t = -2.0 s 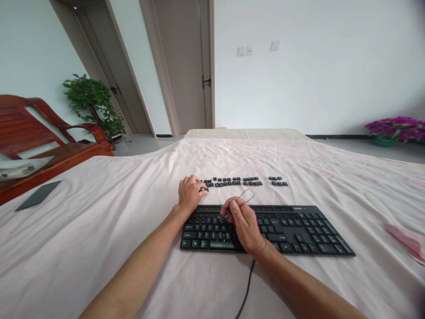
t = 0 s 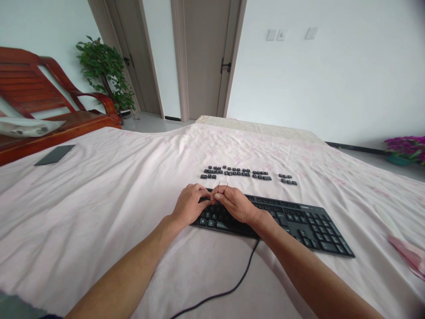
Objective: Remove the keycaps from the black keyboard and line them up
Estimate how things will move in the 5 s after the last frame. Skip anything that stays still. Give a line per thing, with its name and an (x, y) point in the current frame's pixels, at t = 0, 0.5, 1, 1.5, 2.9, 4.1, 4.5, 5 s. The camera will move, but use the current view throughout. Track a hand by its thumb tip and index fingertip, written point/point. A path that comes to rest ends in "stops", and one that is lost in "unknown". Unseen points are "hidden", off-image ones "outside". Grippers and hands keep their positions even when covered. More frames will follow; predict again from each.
wire keycap puller: (221, 190) (225, 193) (233, 188) (233, 193) (248, 183) (258, 189) stops
black keycap: hidden hidden hidden (220, 202) (214, 189) (215, 183) (212, 182) (219, 176)
left hand: (212, 200)/(214, 198) (217, 204)/(217, 203) (220, 208)/(220, 202) (219, 206)/(219, 202) (215, 192)/(215, 188) (212, 186)/(217, 182) (209, 185)/(212, 182) (216, 178)/(217, 176)
right hand: (215, 194)/(213, 203) (219, 195)/(217, 204) (227, 190)/(222, 200) (226, 194)/(220, 202) (243, 178)/(236, 184) (251, 186)/(245, 191) stops

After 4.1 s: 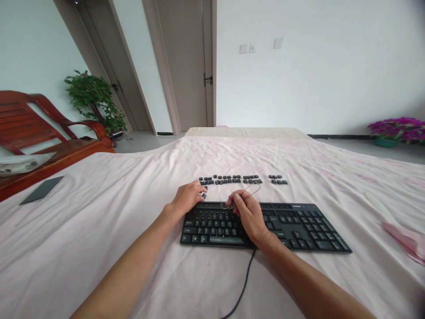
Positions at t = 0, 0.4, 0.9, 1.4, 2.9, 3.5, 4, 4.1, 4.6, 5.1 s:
wire keycap puller: (243, 196) (243, 196) (242, 197) (242, 196) (224, 205) hidden hidden hidden (224, 207) (231, 199)
black keycap: (204, 195) (201, 194) (206, 188) (211, 188) stops
left hand: (202, 198)/(207, 193) (200, 197)/(202, 194) (205, 190)/(206, 187) (210, 189)/(210, 187) (207, 215)/(210, 212) (211, 216)/(210, 216) (213, 216)/(211, 217) (214, 217)/(211, 217) (215, 219)/(215, 215) (214, 212)/(216, 209)
right hand: (235, 194)/(231, 200) (235, 194)/(232, 200) (236, 194)/(231, 200) (235, 195)/(230, 201) (216, 207)/(213, 213) (206, 214)/(203, 217) (209, 211)/(206, 216) (210, 212)/(207, 217) (216, 208)/(213, 213) (225, 197)/(221, 202)

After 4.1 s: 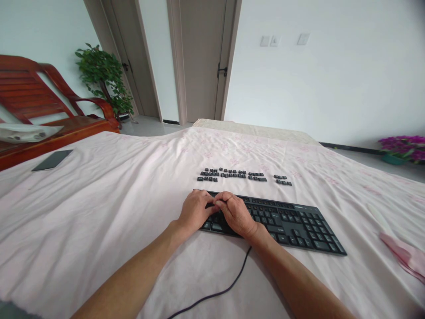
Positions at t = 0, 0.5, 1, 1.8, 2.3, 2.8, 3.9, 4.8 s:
wire keycap puller: hidden (232, 197) (240, 191) (259, 186) (261, 190) (262, 191) (263, 191) (255, 194)
black keycap: hidden hidden (223, 200) (221, 197) (223, 194) (222, 193) (222, 179) (221, 181)
left hand: (220, 206)/(216, 206) (220, 209)/(220, 205) (220, 202)/(221, 199) (222, 198)/(220, 199) (223, 196)/(225, 195) (225, 197)/(225, 195) (223, 182)/(222, 181) (227, 199)/(227, 197)
right hand: (217, 201)/(214, 205) (224, 197)/(221, 202) (234, 188)/(230, 193) (253, 181)/(247, 186) (256, 185)/(251, 190) (257, 186)/(251, 191) (256, 186)/(251, 191) (248, 190)/(240, 194)

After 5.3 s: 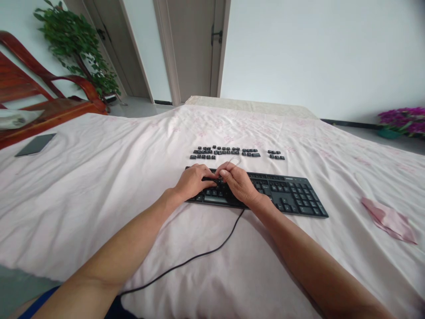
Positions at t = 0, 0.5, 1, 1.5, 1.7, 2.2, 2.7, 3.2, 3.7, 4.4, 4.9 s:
wire keycap puller: (228, 171) (220, 167) (234, 165) (234, 166) (238, 166) (256, 158) (257, 161) (260, 160) (260, 160) (260, 160) (244, 165)
black keycap: hidden hidden hidden hidden (221, 175) (217, 170) (226, 162) (226, 162) (225, 155) (222, 156) (220, 156)
left hand: (215, 184)/(217, 178) (216, 180)/(214, 181) (219, 185)/(220, 179) (219, 182)/(221, 177) (218, 180)/(221, 175) (219, 172)/(219, 169) (227, 163)/(225, 162) (226, 165)/(225, 164) (225, 159)/(226, 156) (222, 158)/(220, 155) (217, 170)/(220, 167)
right hand: (221, 170)/(217, 175) (214, 172)/(212, 178) (224, 167)/(220, 174) (227, 165)/(222, 172) (232, 163)/(226, 169) (258, 152)/(247, 158) (260, 152)/(250, 159) (261, 152)/(250, 160) (260, 152)/(249, 160) (259, 153)/(249, 161) (240, 159)/(232, 169)

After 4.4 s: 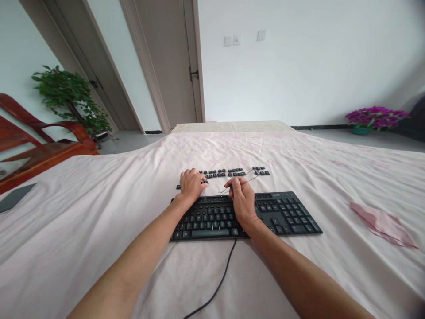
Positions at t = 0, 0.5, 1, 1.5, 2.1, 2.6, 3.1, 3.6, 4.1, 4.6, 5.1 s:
wire keycap puller: (238, 183) (223, 192) (212, 196) (212, 200) (220, 197) (232, 190) (238, 183) (244, 185) stops
black keycap: hidden hidden hidden hidden hidden (209, 203) (203, 204) (203, 200) (208, 184) (212, 181) (210, 181)
left hand: (207, 184)/(205, 181) (201, 198)/(204, 195) (207, 212)/(206, 209) (209, 212)/(208, 210) (213, 213)/(211, 208) (209, 207)/(210, 202) (204, 205)/(202, 204) (203, 204)/(200, 202) (209, 187)/(208, 185) (213, 183)/(211, 182) (213, 183)/(210, 180)
right hand: (236, 177)/(229, 186) (217, 187)/(213, 198) (206, 201)/(204, 210) (206, 201)/(206, 210) (212, 198)/(210, 206) (226, 187)/(219, 195) (236, 177)/(229, 186) (240, 176)/(234, 185) stops

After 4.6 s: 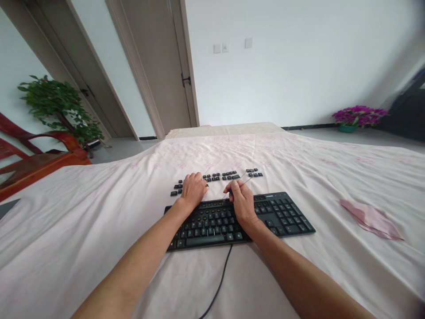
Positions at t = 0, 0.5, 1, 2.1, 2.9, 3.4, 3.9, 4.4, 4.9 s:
wire keycap puller: (238, 186) (236, 189) (218, 201) (219, 203) (217, 206) (234, 190) stops
black keycap: hidden hidden hidden hidden (209, 216) (207, 212) (206, 184) stops
left hand: (207, 187)/(205, 187) (207, 188)/(204, 185) (201, 211)/(202, 209) (202, 221)/(197, 207) (212, 219)/(209, 213) (211, 215)/(211, 211) (208, 187)/(208, 183) stops
right hand: (235, 180)/(228, 190) (232, 181)/(226, 190) (211, 201)/(208, 211) (212, 202)/(211, 211) (211, 204)/(210, 211) (229, 188)/(223, 194) stops

